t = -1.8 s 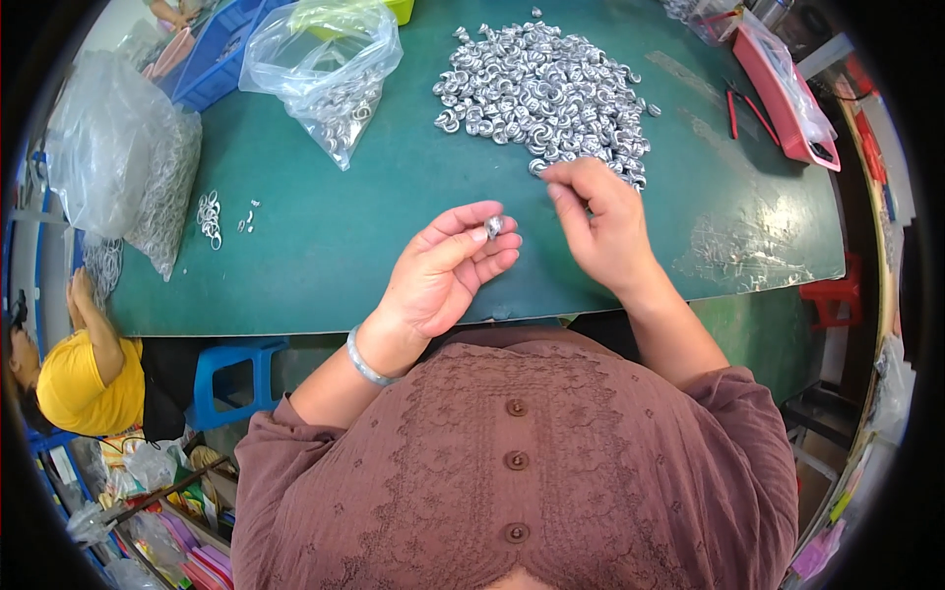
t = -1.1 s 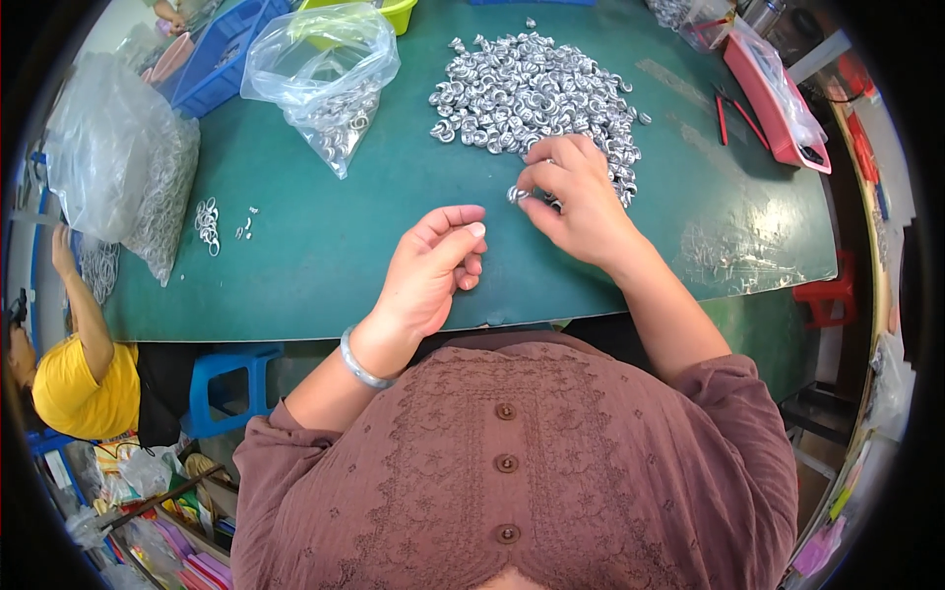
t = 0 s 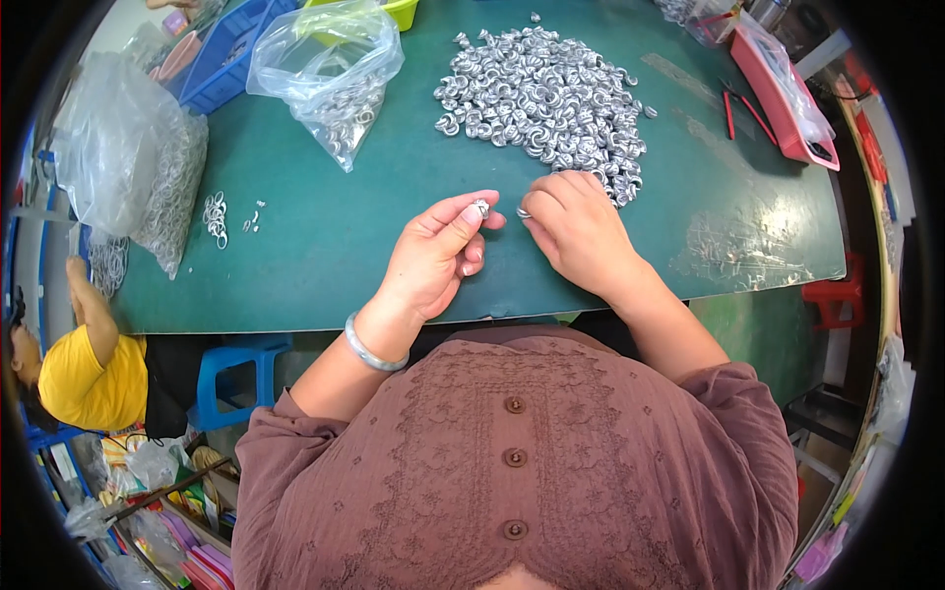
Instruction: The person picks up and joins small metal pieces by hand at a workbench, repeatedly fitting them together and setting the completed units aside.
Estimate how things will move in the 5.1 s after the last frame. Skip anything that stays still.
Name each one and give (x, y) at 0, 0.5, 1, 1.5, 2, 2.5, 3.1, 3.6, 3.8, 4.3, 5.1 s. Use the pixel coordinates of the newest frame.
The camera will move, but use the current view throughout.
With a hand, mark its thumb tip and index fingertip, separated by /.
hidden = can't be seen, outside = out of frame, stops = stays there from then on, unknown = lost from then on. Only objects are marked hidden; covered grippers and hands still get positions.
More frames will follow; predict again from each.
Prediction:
small bunch of silver metal pieces: hidden hidden hidden (475, 266) (478, 265) hidden hidden (455, 253) (456, 250) (460, 250) (466, 251)
curved silver metal piece: (481, 208) (499, 232) (497, 233) (507, 231) (507, 227) (502, 225) (507, 230) (499, 223) (500, 221) (497, 225) hidden
left hand: (474, 205)/(492, 196) (489, 229)/(512, 222) (497, 230)/(507, 224) (492, 222)/(508, 238) (491, 221)/(503, 230) (487, 223)/(500, 214) (494, 229)/(503, 217) (501, 240)/(497, 227) (498, 237)/(497, 218) (490, 231)/(497, 209) (459, 220)/(476, 232)
right hand: (534, 223)/(533, 210) (516, 231)/(508, 215) (517, 235)/(514, 221) (520, 225)/(514, 223) (519, 241)/(512, 215) (520, 242)/(521, 221) (517, 228)/(509, 229) (517, 227)/(515, 217) (515, 229)/(512, 213) (509, 233)/(513, 208) (546, 222)/(539, 207)

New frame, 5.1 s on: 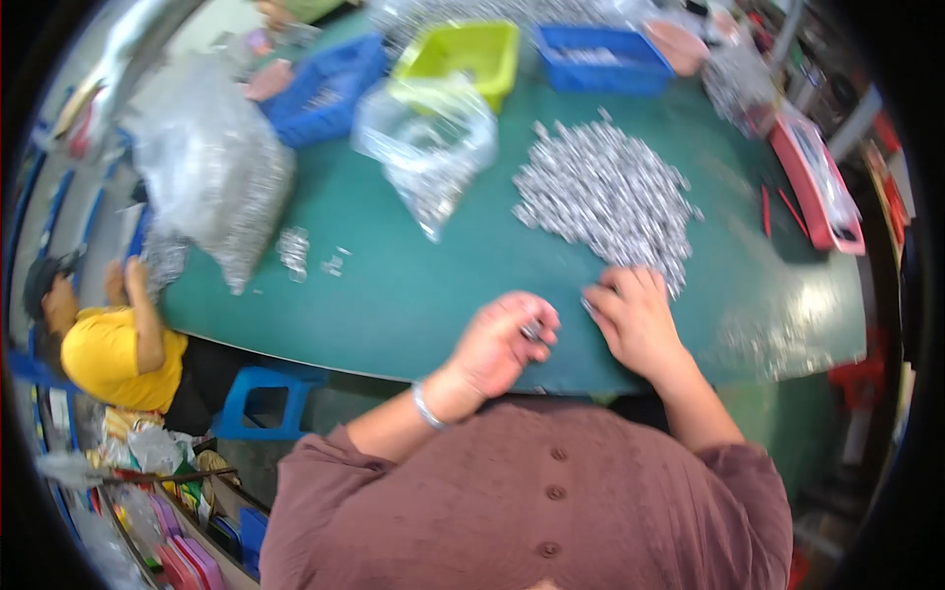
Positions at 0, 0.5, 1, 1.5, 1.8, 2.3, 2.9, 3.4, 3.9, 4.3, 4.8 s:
small bunch of silver metal pieces: (532, 329) (533, 327) (535, 325) (537, 323) (535, 326) (538, 328) (544, 327) (547, 326) (547, 346) (550, 347) (542, 339)
curved silver metal piece: (588, 304) (568, 312) (570, 307) (570, 316) (572, 312) (566, 320) (570, 327) (574, 325) (575, 323) (576, 322) (561, 310)
left hand: (530, 302)/(543, 314) (562, 308)/(567, 311) (563, 309)/(563, 310) (563, 318)/(560, 318) (562, 320)/(559, 318) (568, 327)/(563, 326) (567, 327)/(568, 319) (571, 323)/(575, 310) (565, 316)/(571, 326) (566, 317)/(576, 321) (549, 304)/(567, 301)
right hand: (600, 311)/(596, 297) (579, 320)/(579, 309) (573, 320)/(572, 306) (571, 326)/(574, 313) (574, 324)/(580, 309) (582, 332)/(575, 314) (578, 338)/(584, 322) (583, 334)/(585, 320) (584, 327)/(582, 318) (585, 324)/(585, 316) (588, 322)/(583, 310)

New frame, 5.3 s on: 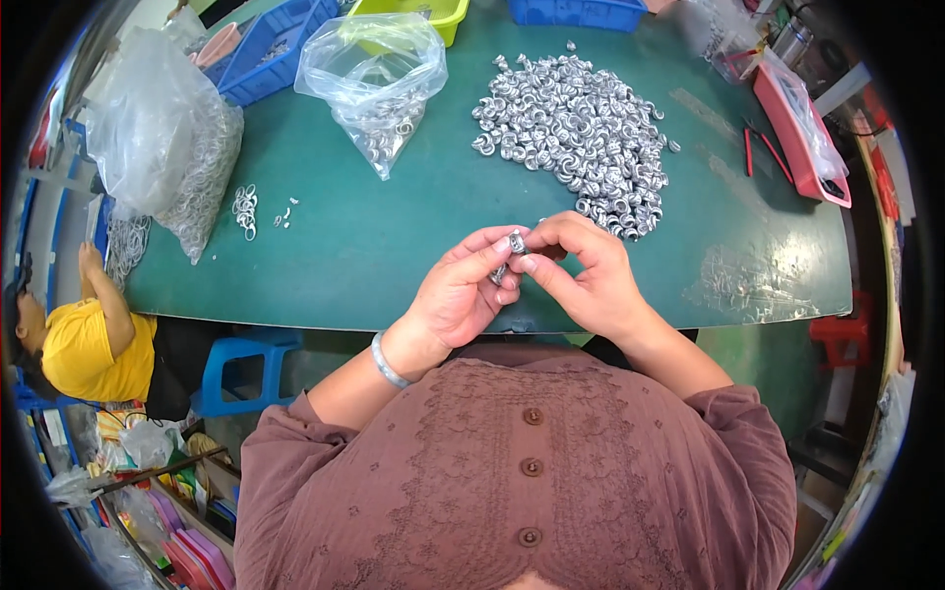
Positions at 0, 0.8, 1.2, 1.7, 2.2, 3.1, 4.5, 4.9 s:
small bunch of silver metal pieces: (498, 274) (485, 269) (479, 266) (490, 280) (494, 278) (490, 275) (481, 263) (491, 270)
left hand: (502, 237)/(519, 231) (504, 253)/(514, 234) (513, 262)/(514, 238) (499, 244)/(512, 239) (501, 240)/(513, 246) (508, 236)/(512, 249) (476, 241)/(478, 240) (485, 242)/(505, 231)
right hand: (532, 258)/(531, 246) (533, 255)/(534, 244) (542, 253)/(533, 242) (536, 256)/(529, 248) (532, 261)/(527, 252) (540, 237)/(525, 239) (568, 234)/(564, 217) (554, 233)/(552, 226)

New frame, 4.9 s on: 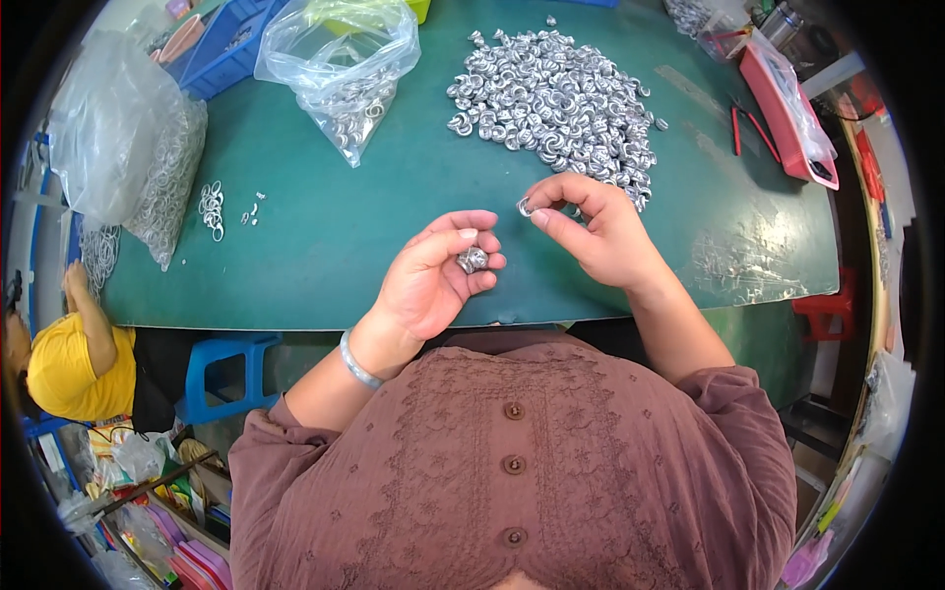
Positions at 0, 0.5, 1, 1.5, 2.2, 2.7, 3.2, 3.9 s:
small bunch of silver metal pieces: (472, 260) (491, 275) (488, 277) (484, 273) (481, 281) hidden hidden (467, 263)
curved silver metal piece: (526, 206) (519, 237) (517, 239) (515, 238) (518, 239) stops
left hand: (465, 230)/(486, 217) (497, 232)/(511, 240) (498, 229)/(515, 247) (495, 225)/(517, 247) (499, 225)/(513, 246) (500, 233)/(511, 250) (503, 236)/(512, 251) (512, 260)/(511, 236)
right hand: (539, 218)/(537, 210) (531, 247)/(531, 206) (532, 246)/(523, 228) (526, 243)/(524, 228) (528, 244)/(520, 231) (526, 246)/(523, 235) (527, 248)/(524, 237) (535, 254)/(529, 238)

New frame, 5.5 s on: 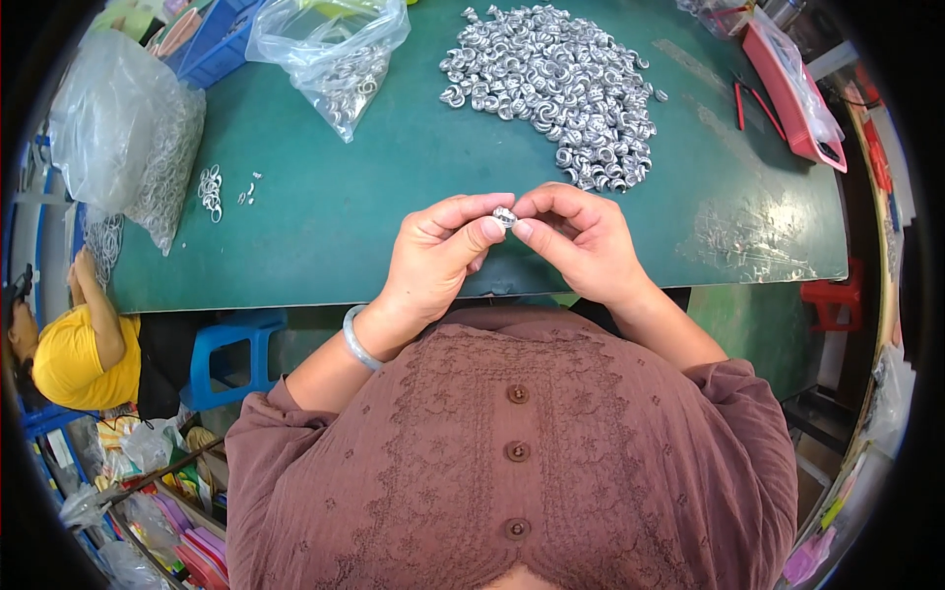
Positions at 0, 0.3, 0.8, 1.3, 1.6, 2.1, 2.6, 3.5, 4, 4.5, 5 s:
left hand: (494, 221)/(506, 198) (497, 223)/(506, 196) (494, 222)/(503, 203) (492, 220)/(503, 205) (492, 221)/(503, 206) (488, 216)/(504, 202) (485, 208)/(507, 203) (491, 206)/(505, 214) (512, 229)/(512, 187) (500, 237)/(503, 174) (496, 240)/(480, 167)
right hand: (521, 227)/(518, 219) (520, 228)/(519, 219) (516, 234)/(523, 222) (516, 234)/(523, 223) (517, 235)/(523, 224) (519, 234)/(523, 221) (521, 229)/(525, 219) (521, 226)/(524, 218) (525, 223)/(528, 208) (525, 235)/(522, 212) (522, 234)/(519, 187)

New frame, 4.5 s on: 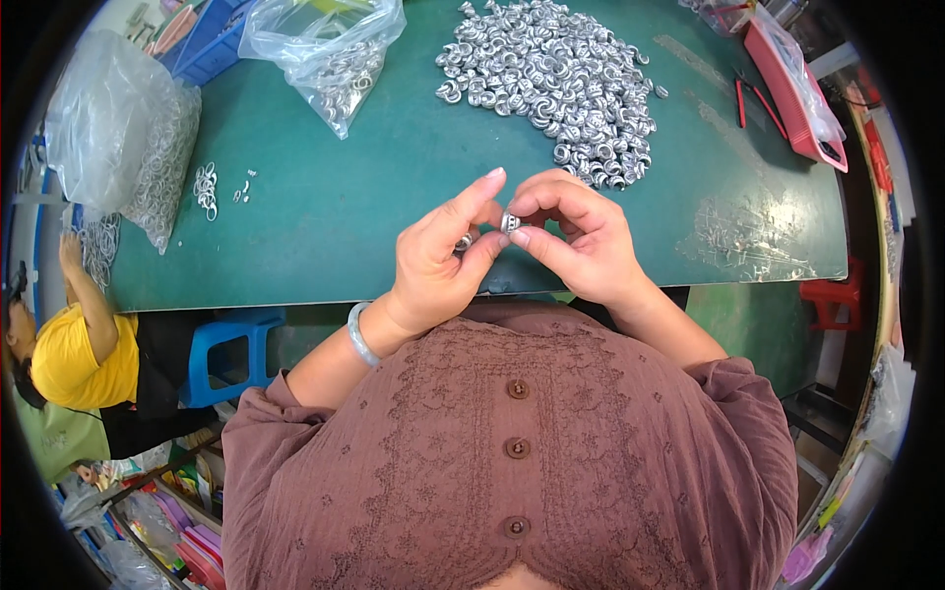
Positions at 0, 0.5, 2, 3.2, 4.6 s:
curved silver metal piece: hidden hidden (524, 179) (507, 203) (506, 211)
left hand: (497, 235)/(500, 171) (493, 238)/(477, 164) (490, 181)/(507, 184) (490, 190)/(499, 215) (496, 206)/(519, 210)
right hand: (522, 234)/(519, 210) (519, 232)/(516, 185) (539, 190)/(535, 170) (521, 212)/(516, 164) (522, 220)/(527, 201)

